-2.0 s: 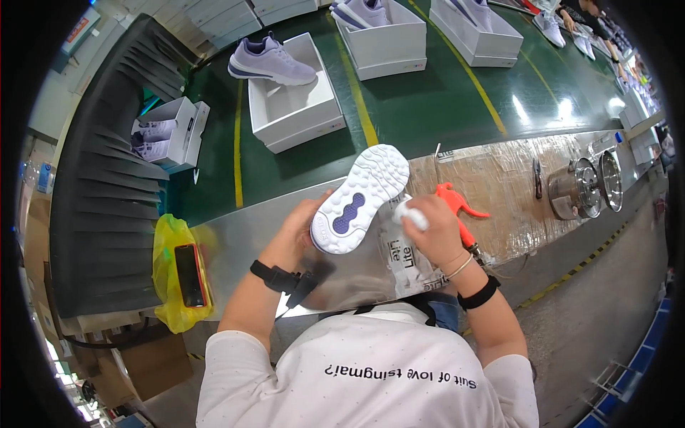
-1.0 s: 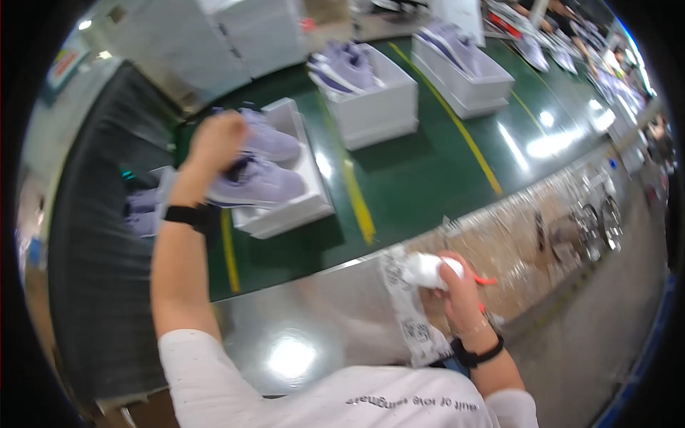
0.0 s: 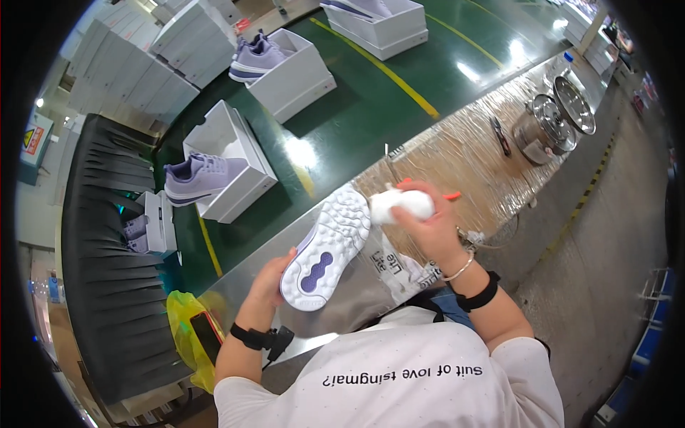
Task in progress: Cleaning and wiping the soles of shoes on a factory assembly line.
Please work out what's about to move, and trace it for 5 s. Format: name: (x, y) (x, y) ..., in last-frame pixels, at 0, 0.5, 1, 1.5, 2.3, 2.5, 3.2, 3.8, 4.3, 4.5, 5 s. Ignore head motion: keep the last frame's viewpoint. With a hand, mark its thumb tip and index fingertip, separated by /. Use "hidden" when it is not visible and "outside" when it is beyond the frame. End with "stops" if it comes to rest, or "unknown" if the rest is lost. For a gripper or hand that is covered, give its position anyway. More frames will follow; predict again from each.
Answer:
white wiping cloth: (400, 205) (320, 240) (353, 188) (374, 197) (369, 240) (336, 290) (383, 222) (387, 209) (418, 182) (557, 116) (559, 110)
lavender sneaker with white sole: (325, 246) (326, 266) (340, 264) (332, 255) (353, 238) (356, 228) (279, 187) (204, 166) (164, 193) stops
lavender sneaker with white sole: (257, 60) (257, 60) (257, 60) (257, 60) (257, 60) (257, 60) (257, 60) (257, 60) (233, 80) (224, 86) (247, 148)
left hand: (291, 246)/(308, 254) (299, 261)/(316, 269) (308, 257)/(323, 267) (307, 256)/(323, 261) (321, 239)/(340, 243) (325, 238)/(346, 245) (240, 199)/(253, 201) (180, 172)/(182, 170) (224, 111)/(224, 101) (204, 109)/(204, 102) (219, 176)/(225, 170)
right hand: (391, 216)/(396, 195) (322, 232)/(320, 211) (343, 204)/(344, 187) (367, 208)/(371, 194) (362, 245)/(363, 233) (331, 298)/(324, 285) (379, 224)/(379, 213) (384, 207)/(387, 197) (421, 184)/(425, 169) (554, 130)/(566, 112) (564, 118)/(558, 101)

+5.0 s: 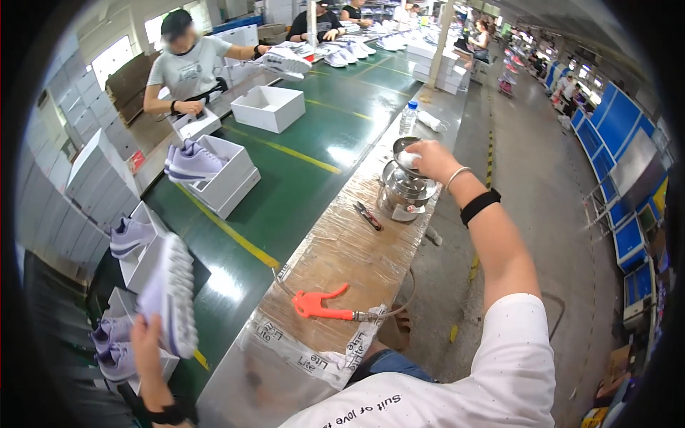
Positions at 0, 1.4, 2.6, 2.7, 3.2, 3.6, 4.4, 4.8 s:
white wiping cloth: (409, 159) (255, 357) (279, 388) (265, 352) (275, 378) (276, 363) (283, 335) (275, 328)
lavender sneaker with white sole: (169, 296) (277, 374) (275, 347) (278, 345) (265, 346) (242, 342) (112, 274) (126, 298)
left hand: (154, 317)/(156, 310) (250, 378)/(269, 380) (256, 352)/(278, 347) (260, 350)/(280, 347) (249, 345)/(268, 344) (230, 346)/(244, 336) (123, 288)/(115, 288) (146, 311)/(133, 316)
right hand: (416, 163)/(406, 152) (274, 358)/(254, 355) (301, 380)/(277, 381) (293, 357)/(269, 356) (300, 372)/(273, 375) (306, 371)/(277, 370) (302, 341)/(280, 334) (293, 333)/(273, 327)

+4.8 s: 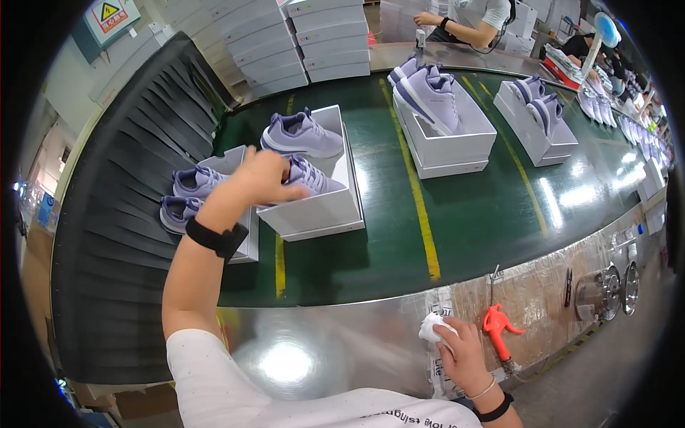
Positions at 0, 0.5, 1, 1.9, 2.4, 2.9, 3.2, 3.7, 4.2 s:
white wiping cloth: (435, 328) (448, 333) (456, 332) (416, 316) (449, 310) (485, 334) (386, 396) (414, 356) (450, 337)
lavender sneaker with white sole: (306, 179) (242, 210) stops
lavender sneaker with white sole: (302, 136) (300, 136) (270, 78) (380, 349) (391, 336) (402, 333) (393, 321) (269, 188) (253, 152)
left hand: (300, 196)/(275, 186) (284, 140)/(287, 114) (244, 100)/(229, 102) (358, 333)/(364, 342) (357, 325)/(366, 332) (368, 323)/(390, 318) (355, 305)/(372, 304) (261, 185)/(263, 183) (240, 156)/(243, 152)
right hand: (444, 346)/(437, 329) (453, 350)/(452, 332) (458, 346)/(462, 328) (416, 341)/(409, 325) (448, 320)/(445, 307) (485, 341)/(491, 323) (395, 392)/(390, 377) (418, 368)/(414, 353) (449, 350)/(454, 334)

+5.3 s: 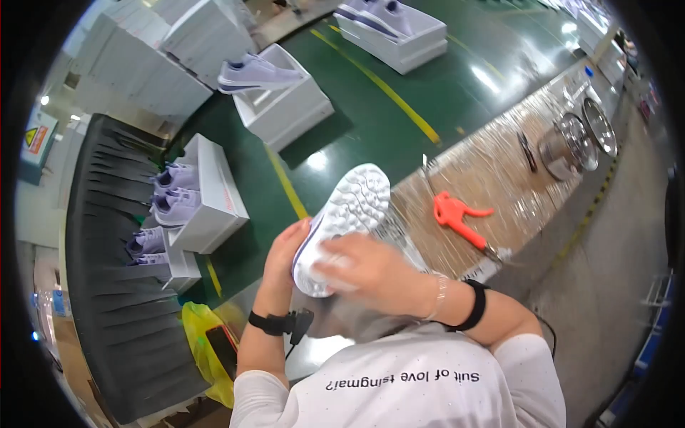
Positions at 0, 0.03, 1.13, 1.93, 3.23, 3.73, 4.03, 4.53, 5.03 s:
white wiping cloth: (326, 263) (322, 276) (329, 266) (377, 249) (355, 251) (380, 232) (382, 234) (395, 224) (397, 218)
lavender sneaker with white sole: (342, 225) (349, 233) (348, 260) (343, 247) (279, 211) (226, 166) (212, 119) (204, 191) (204, 191)
lavender sneaker with white sole: (257, 75) (257, 75) (257, 75) (257, 75) (257, 75) (257, 75) (257, 75) (235, 106) (212, 121)
left hand: (306, 223)/(318, 220) (309, 231)/(320, 228) (317, 260)/(322, 252) (317, 249)/(331, 242) (260, 218)/(275, 206) (204, 172)/(208, 158) (213, 135)/(217, 109) (216, 114)/(212, 93) (195, 125)/(189, 110)
right hand: (350, 278)/(336, 257) (348, 281)/(333, 263) (340, 266)/(332, 251) (379, 259)/(376, 238) (361, 258)/(350, 244) (383, 240)/(381, 223) (385, 241)/(384, 226) (397, 221)/(395, 213) (409, 219)/(399, 207)

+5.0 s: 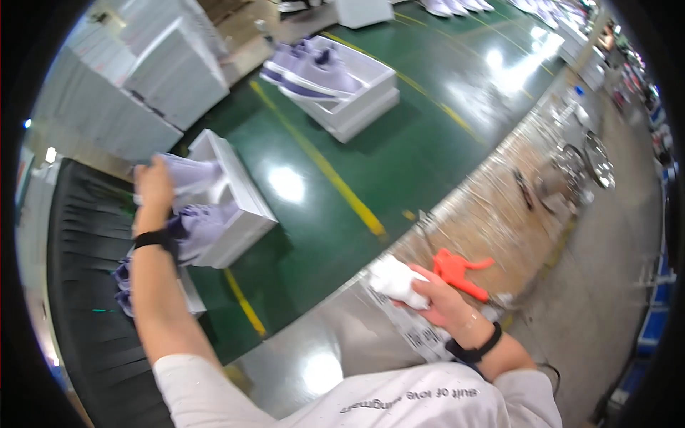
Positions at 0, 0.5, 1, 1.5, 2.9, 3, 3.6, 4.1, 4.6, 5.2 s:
white wiping cloth: (398, 281) (437, 313) (418, 312) (395, 292) (444, 324) (447, 312) (378, 354) (385, 398) (397, 333) (394, 336)
lavender sneaker with white sole: (182, 175) (305, 297) (366, 339) (368, 346) (362, 315) (364, 314) (383, 310) stops
left hand: (165, 178)/(156, 161) (265, 308)/(264, 289) (343, 346)/(349, 337) (348, 348)/(346, 335) (337, 330)/(346, 320) (340, 330)/(348, 320) (357, 323)/(359, 313) (368, 318)/(363, 305) (360, 310)/(355, 299) (358, 310)/(357, 298)
right hand: (412, 284)/(398, 268) (451, 315)/(435, 297) (420, 326)/(427, 296) (403, 309)/(400, 284) (437, 344)/(429, 324) (445, 330)/(439, 306) (396, 363)/(382, 349) (403, 402)/(378, 395) (408, 345)/(397, 333) (399, 342)/(393, 325)

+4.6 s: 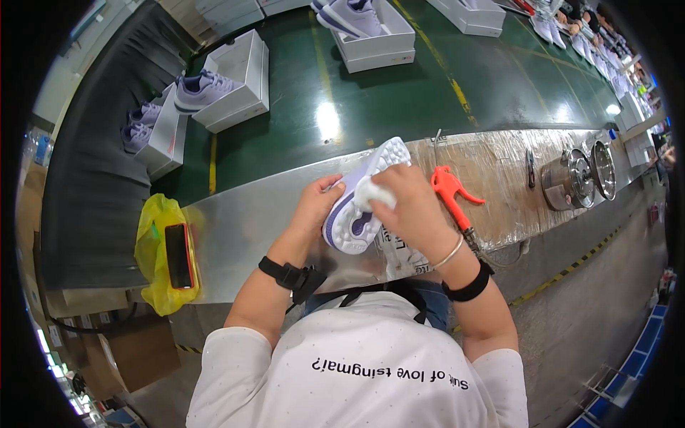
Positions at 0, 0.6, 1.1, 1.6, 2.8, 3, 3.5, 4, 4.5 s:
white wiping cloth: (372, 195) (369, 190) (338, 236) (402, 172) (401, 178) (361, 238) (384, 199) (381, 203) (380, 207)
lavender sneaker with white sole: (366, 196) (369, 193) (371, 187) (365, 186) (337, 218) (335, 196) (186, 63) (189, 83) (183, 74)
left hand: (345, 185)/(345, 179) (344, 182)/(348, 177) (341, 182)/(344, 177) (338, 179)/(341, 175) (310, 208)/(316, 204) (311, 195)/(322, 194) (175, 81)/(171, 63) (188, 97)/(189, 96) (286, 42)/(288, 23)
right hand: (377, 215)/(372, 192) (371, 203)/(374, 174) (335, 253)/(332, 235) (387, 189)/(391, 174) (393, 181)/(401, 172) (353, 247)/(358, 231) (405, 188)/(398, 188) (398, 196)/(396, 194) (394, 200)/(393, 195)

